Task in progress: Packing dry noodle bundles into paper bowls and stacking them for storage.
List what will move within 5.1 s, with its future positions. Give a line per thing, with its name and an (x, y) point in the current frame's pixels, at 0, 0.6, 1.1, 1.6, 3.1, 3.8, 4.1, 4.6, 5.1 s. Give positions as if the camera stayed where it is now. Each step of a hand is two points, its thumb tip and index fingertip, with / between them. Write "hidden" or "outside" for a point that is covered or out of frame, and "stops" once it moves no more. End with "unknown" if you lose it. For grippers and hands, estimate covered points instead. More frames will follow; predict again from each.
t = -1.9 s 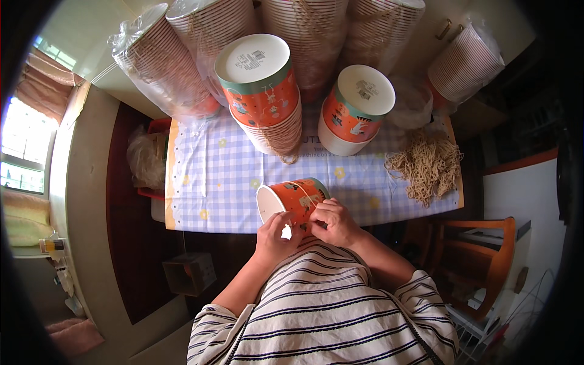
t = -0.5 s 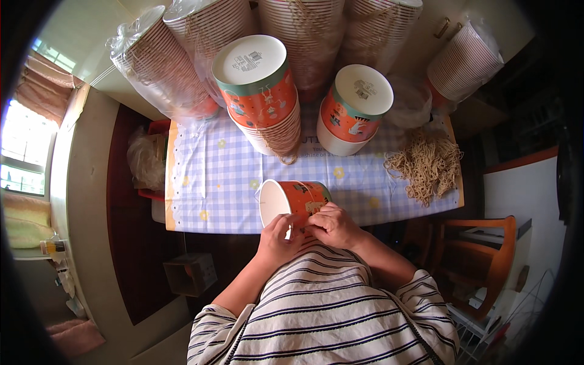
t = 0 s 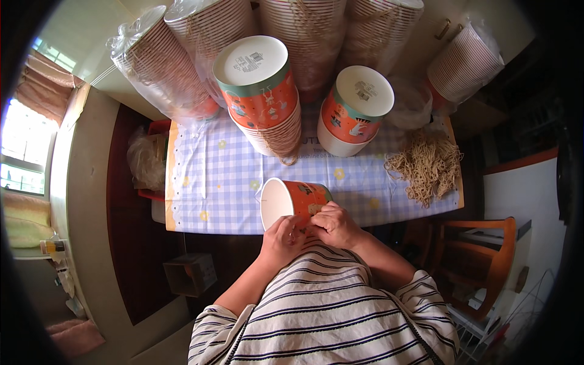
orange paper bowl with string handle: (293, 202) (293, 200) (294, 198) (288, 193) (290, 198) (290, 197) (290, 194) (281, 210) (281, 208)
left hand: (299, 232)/(300, 217) (297, 233)/(299, 217) (296, 231)/(298, 214) (289, 224)/(293, 214) (303, 233)/(305, 219) (300, 232)/(306, 216) (293, 234)/(303, 224) (289, 224)/(287, 212) (313, 215)/(307, 211)
right hand: (311, 228)/(313, 226) (310, 227)/(312, 225) (319, 225)/(321, 220) (321, 222)/(321, 213) (309, 232)/(308, 228) (309, 230)/(310, 226) (326, 212)/(327, 201) (309, 205)/(315, 198) (321, 214)/(322, 207)

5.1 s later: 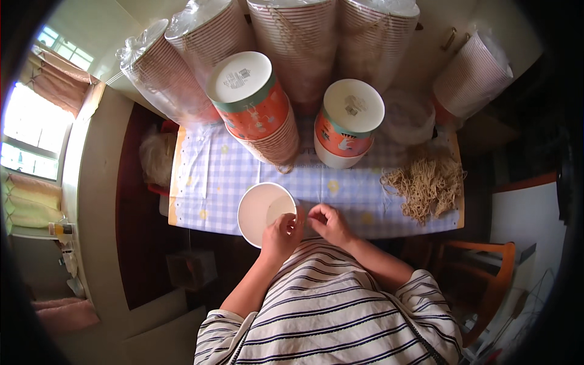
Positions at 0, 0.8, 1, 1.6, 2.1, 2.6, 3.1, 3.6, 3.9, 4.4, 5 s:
orange paper bowl with string handle: (269, 214) (270, 212) (267, 209) (264, 212) (267, 210) (289, 192) (309, 139) (226, 68) (239, 91) (242, 96) (244, 94)
left hand: (299, 223)/(294, 220) (301, 224)/(296, 218) (300, 216)/(296, 208) (299, 218)/(295, 201) (292, 238)/(287, 212) (283, 228)/(282, 222) (298, 241)/(295, 235) (290, 234)/(290, 229) (293, 235)/(293, 229) (300, 232)/(301, 226) (310, 235)/(312, 229)
right hand: (307, 223)/(309, 216) (305, 221)/(306, 217) (303, 220)/(302, 216) (300, 216)/(302, 213) (306, 215)/(309, 203) (312, 219)/(315, 199) (385, 166)/(390, 152) (267, 56)/(267, 58) (253, 76)/(257, 77) (257, 86)/(258, 85) (344, 122)/(345, 100)

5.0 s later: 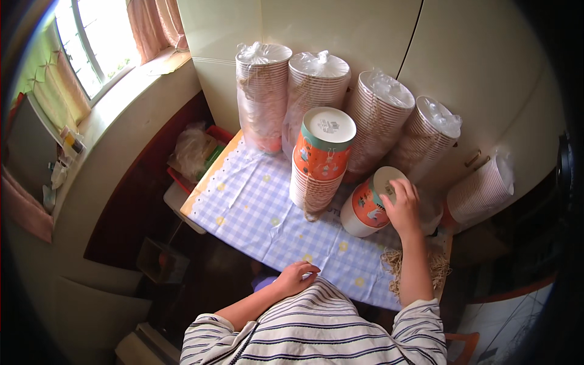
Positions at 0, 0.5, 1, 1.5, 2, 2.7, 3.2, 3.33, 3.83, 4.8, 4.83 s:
orange paper bowl: (379, 196) (382, 195) (418, 180) (345, 254) stops
left hand: (315, 276)/(318, 271) (321, 280)/(324, 276) (316, 278)/(319, 273) (326, 262)/(317, 242) (321, 254)/(316, 240) (293, 151)/(298, 147) (295, 153)/(307, 153) (295, 152)/(306, 152) (299, 147)/(302, 139) (294, 158)/(299, 157) (296, 159)/(300, 157)
right hand: (383, 197)/(391, 182) (387, 210)/(394, 202) (444, 207)/(450, 202) (362, 260)/(355, 252) (366, 257)/(363, 257) (353, 165)/(356, 164) (348, 157)/(346, 158) (345, 157)/(344, 159) (344, 144)/(360, 128) (345, 177)/(360, 162) (344, 179)/(360, 165)

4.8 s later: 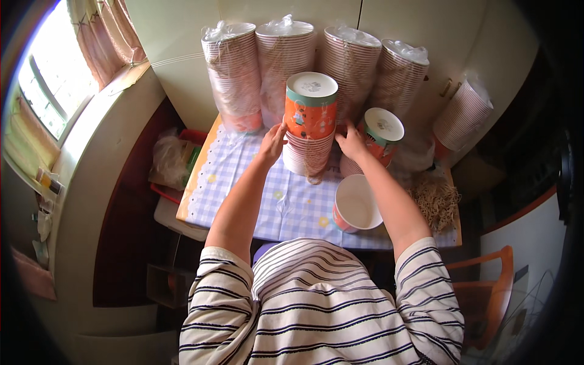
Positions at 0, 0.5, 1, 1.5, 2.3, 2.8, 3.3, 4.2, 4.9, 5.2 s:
left hand: (283, 123)/(285, 123) (279, 170)/(274, 163) (314, 239)/(314, 237) (323, 226)/(324, 224) (299, 200)/(299, 199) (279, 119)/(284, 121) (281, 119)/(284, 122) (275, 225)/(277, 221) (267, 211)/(266, 204) (272, 184)/(265, 169)
right hand: (335, 131)/(345, 115) (343, 162)/(342, 155) (382, 201)/(387, 196) (376, 200)/(375, 199) (376, 169)/(375, 164) (344, 129)/(339, 135) (343, 129)/(334, 136) (363, 137)/(358, 133) (354, 126)/(358, 116) (327, 116)/(332, 97)

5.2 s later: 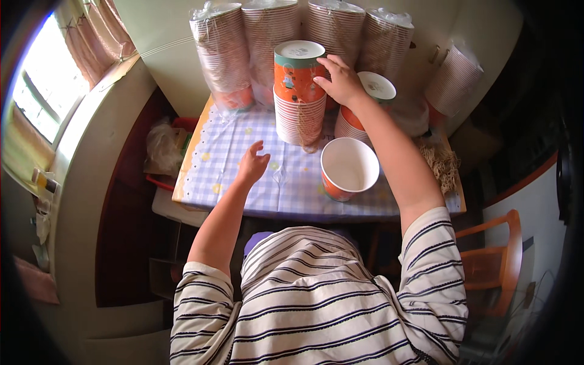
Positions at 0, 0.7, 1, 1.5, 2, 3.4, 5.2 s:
piece of tan string: hidden hidden hidden hidden hidden (428, 120) (377, 177)
left hand: (268, 156)/(261, 141) (285, 133)/(274, 115) (288, 150)/(280, 137) (316, 176)/(313, 173) (315, 171)/(313, 167) (326, 156)/(327, 146) (368, 179)/(372, 185)
right hand: (318, 78)/(322, 61) (312, 78)/(308, 60) (333, 94)/(334, 77) (398, 175)/(402, 175) (373, 174)/(373, 183) (440, 109)/(437, 112) (402, 176)/(393, 157)

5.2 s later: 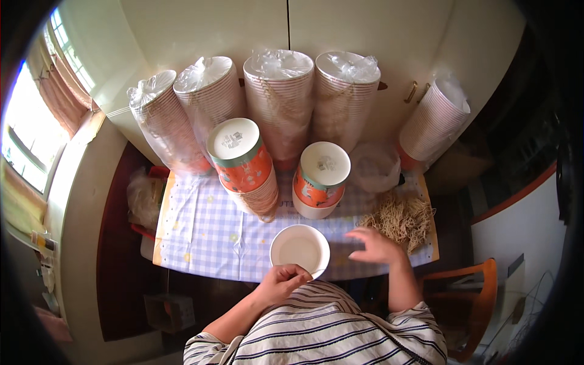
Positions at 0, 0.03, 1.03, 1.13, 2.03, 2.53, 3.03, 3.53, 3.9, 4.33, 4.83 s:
short stack of orange paper bowls: (320, 180) (320, 180) (320, 180) (320, 180) (301, 186) (305, 186) stops
piece of tan string: (316, 272) (316, 272) (309, 272) (309, 271) hidden hidden (337, 231) hidden hidden hidden hidden
left hand: (306, 276)/(310, 279) (309, 277)/(313, 281) (306, 273)/(305, 273) (306, 271)/(305, 271) (286, 177)/(284, 167) (287, 185)/(282, 174) (378, 358)/(410, 328) (378, 341)/(426, 320) (420, 349)/(466, 329) (385, 344)/(436, 334) (389, 319)/(403, 311)
right hand: (352, 258)/(346, 236) (346, 264)/(338, 241) (313, 274)/(315, 270) (313, 271)/(315, 267) (328, 184)/(327, 183) (333, 206)/(334, 205) (341, 223)/(343, 223) (317, 210)/(320, 208) (320, 197)/(321, 196) (321, 195)/(322, 195) (315, 196)/(315, 195)

